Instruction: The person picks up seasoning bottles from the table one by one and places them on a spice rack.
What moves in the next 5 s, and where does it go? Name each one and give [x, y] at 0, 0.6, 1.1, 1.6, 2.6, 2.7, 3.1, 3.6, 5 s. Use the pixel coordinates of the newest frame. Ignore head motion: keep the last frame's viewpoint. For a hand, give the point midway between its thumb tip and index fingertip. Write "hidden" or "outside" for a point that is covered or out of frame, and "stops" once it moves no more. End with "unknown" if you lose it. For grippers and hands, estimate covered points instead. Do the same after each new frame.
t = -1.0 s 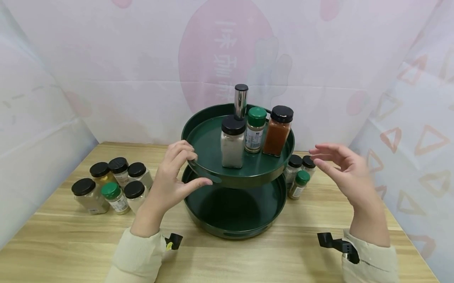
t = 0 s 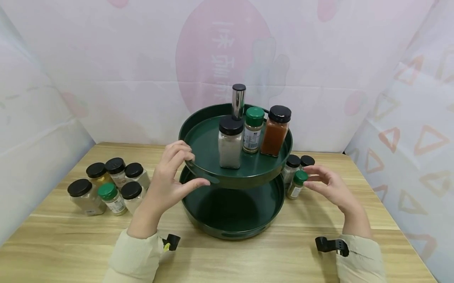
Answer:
green-capped spice bottle: [297, 185] [297, 185] [297, 186] [296, 187] [299, 182] [301, 181] [305, 177] [308, 174] [309, 170]
right hand: [297, 175] [295, 181] [291, 183] [289, 186] [292, 179] [293, 177] [298, 174] [300, 171] [301, 166]

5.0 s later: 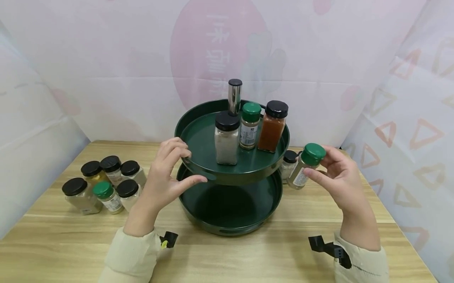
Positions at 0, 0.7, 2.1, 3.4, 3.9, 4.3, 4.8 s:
green-capped spice bottle: [306, 166] [299, 159] [278, 137] [278, 141] stops
right hand: [298, 161] [290, 155] [269, 131] [270, 136] [271, 136] [276, 139] [292, 139]

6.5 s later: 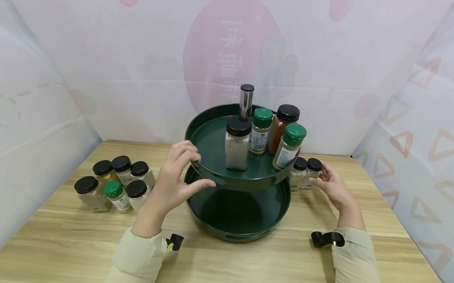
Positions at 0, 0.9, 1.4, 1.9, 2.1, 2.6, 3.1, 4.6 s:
black-capped jar of white powder: [311, 174] [312, 176] [314, 177] [319, 176] [321, 173] [327, 169] [330, 164] [320, 165]
right hand: [303, 168] [303, 172] [302, 174] [308, 171] [310, 167] [316, 162] [318, 158] [308, 160]

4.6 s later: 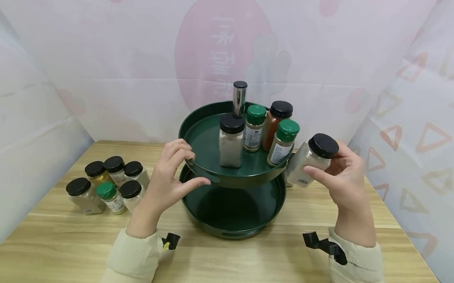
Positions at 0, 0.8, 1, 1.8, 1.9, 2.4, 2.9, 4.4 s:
black-capped jar of white powder: [311, 160] [295, 149] [277, 147] [255, 146] [254, 148] [251, 151] stops
right hand: [301, 156] [284, 143] [268, 143] [246, 144] [243, 147] [240, 150] [239, 153] [281, 160]

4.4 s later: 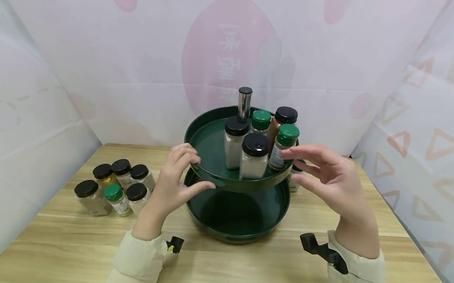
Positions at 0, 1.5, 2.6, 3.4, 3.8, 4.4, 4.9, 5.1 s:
black-capped jar of grayish seasoning: [294, 182] [294, 182] [294, 182] [298, 175] [298, 175] [300, 174] [306, 169] [310, 166]
right hand: [286, 164] [306, 153] [289, 170] [288, 172] [288, 172] [291, 171] [297, 165] [301, 163]

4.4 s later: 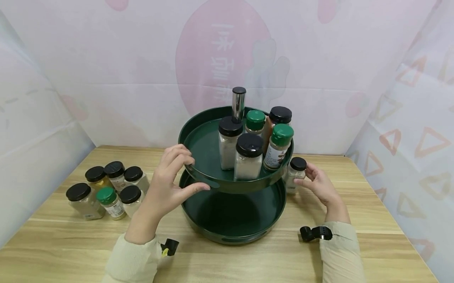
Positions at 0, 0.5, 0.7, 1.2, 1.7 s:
black-capped jar of grayish seasoning: [294, 175] [299, 169] [303, 167] [316, 162] [319, 162]
right hand: [287, 171] [293, 164] [296, 162] [311, 158] [312, 159]

